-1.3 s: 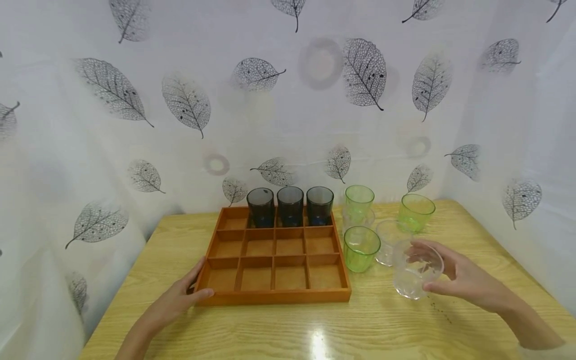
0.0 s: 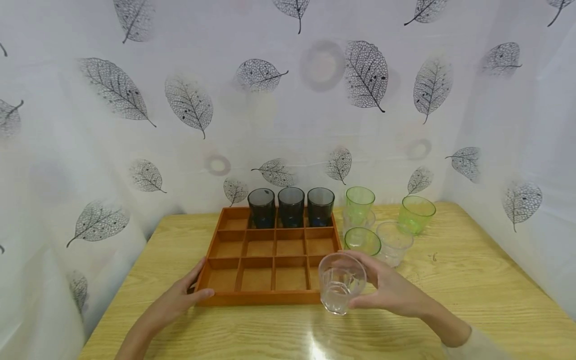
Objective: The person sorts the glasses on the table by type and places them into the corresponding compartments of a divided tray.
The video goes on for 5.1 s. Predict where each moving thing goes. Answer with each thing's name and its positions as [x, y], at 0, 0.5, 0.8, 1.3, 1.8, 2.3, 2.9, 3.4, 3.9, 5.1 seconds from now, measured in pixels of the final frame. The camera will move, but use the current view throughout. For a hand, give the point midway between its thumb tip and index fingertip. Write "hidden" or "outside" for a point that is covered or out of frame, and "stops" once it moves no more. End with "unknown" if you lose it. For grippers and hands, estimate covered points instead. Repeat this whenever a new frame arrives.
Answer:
clear glass tumbler: [341, 283] [309, 267] [291, 254] [272, 232] [261, 229] [260, 232] [258, 238] stops
right hand: [343, 276] [310, 262] [291, 246] [271, 224] [261, 222] [261, 226] [272, 228] [307, 235] [345, 245] [388, 260]

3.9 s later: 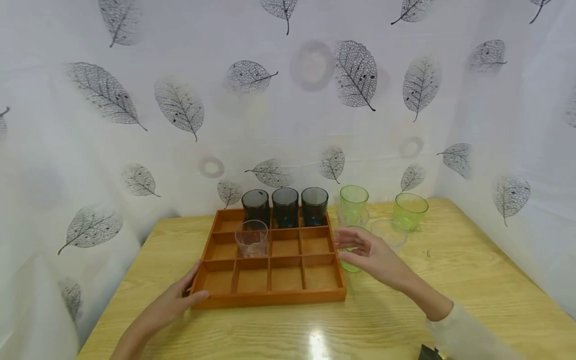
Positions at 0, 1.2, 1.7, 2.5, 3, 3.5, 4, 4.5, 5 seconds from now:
green glass tumbler: [355, 249] [355, 249] [355, 249] [355, 249] [354, 247] [357, 251] [369, 258] [368, 267] [362, 268]
right hand: [337, 243] [380, 257] [373, 258] [362, 245] [357, 240] [359, 243] [370, 249] [369, 260] [363, 260]

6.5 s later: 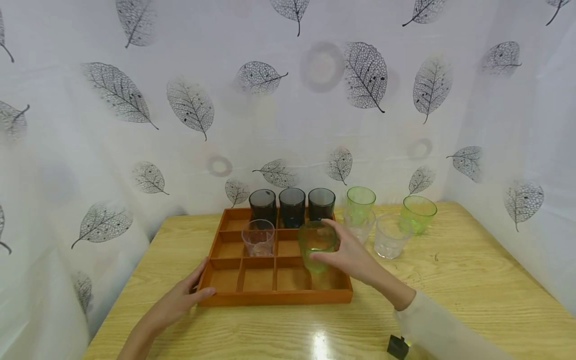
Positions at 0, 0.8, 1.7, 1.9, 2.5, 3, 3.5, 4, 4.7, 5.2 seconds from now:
green glass tumbler: [318, 247] [297, 231] [292, 236] stops
right hand: [315, 237] [297, 220] [294, 226] [299, 226] [330, 218] [364, 211] [396, 210] [426, 211] [441, 218] [441, 220]

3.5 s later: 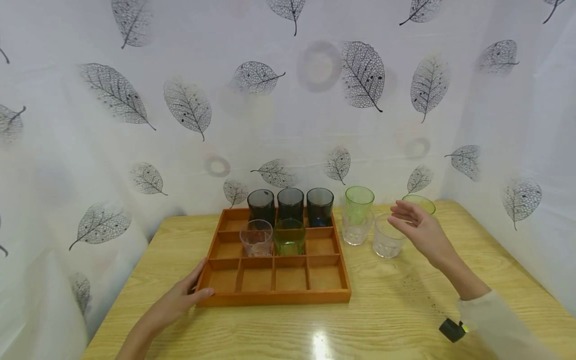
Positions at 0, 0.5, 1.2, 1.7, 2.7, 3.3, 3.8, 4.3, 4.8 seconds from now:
clear glass tumbler: [389, 237] [389, 237] [389, 237] [389, 237] [389, 237] [389, 237] [389, 237] [390, 246] [371, 250]
right hand: [394, 210] [424, 211] [439, 217] [439, 219] [422, 221] [400, 225] [394, 227] [394, 236] [374, 237]

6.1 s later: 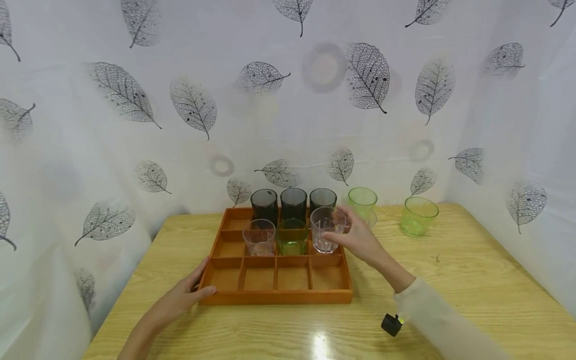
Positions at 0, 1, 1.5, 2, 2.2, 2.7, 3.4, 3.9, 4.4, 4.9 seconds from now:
green glass tumbler: [292, 237] [292, 237] [292, 237] [292, 237] [292, 237] [293, 236] [294, 231] [281, 244] [258, 257] [257, 265]
right hand: [328, 221] [331, 222] [311, 221] [300, 223] [298, 226] [293, 233] [295, 224] [281, 236] [257, 250] [258, 257]

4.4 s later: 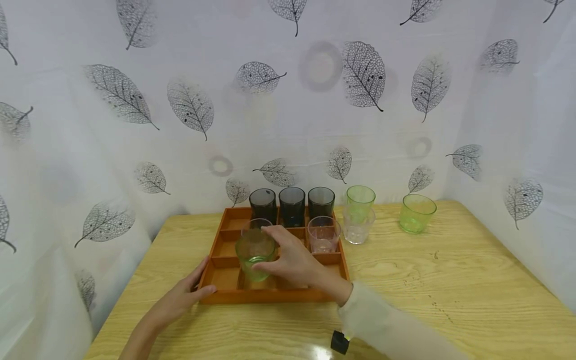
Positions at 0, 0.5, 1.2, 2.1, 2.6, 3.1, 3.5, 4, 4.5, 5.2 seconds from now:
green glass tumbler: [256, 256] [256, 264] stops
clear glass tumbler: [358, 226] [358, 226] [358, 226] [358, 226] [358, 226] [357, 224] [357, 224] [365, 236] [369, 245] [350, 255]
right hand: [255, 249] [257, 256] [305, 241] [374, 223] [376, 219] [362, 217] [360, 217] [367, 227] [372, 236] [353, 248]

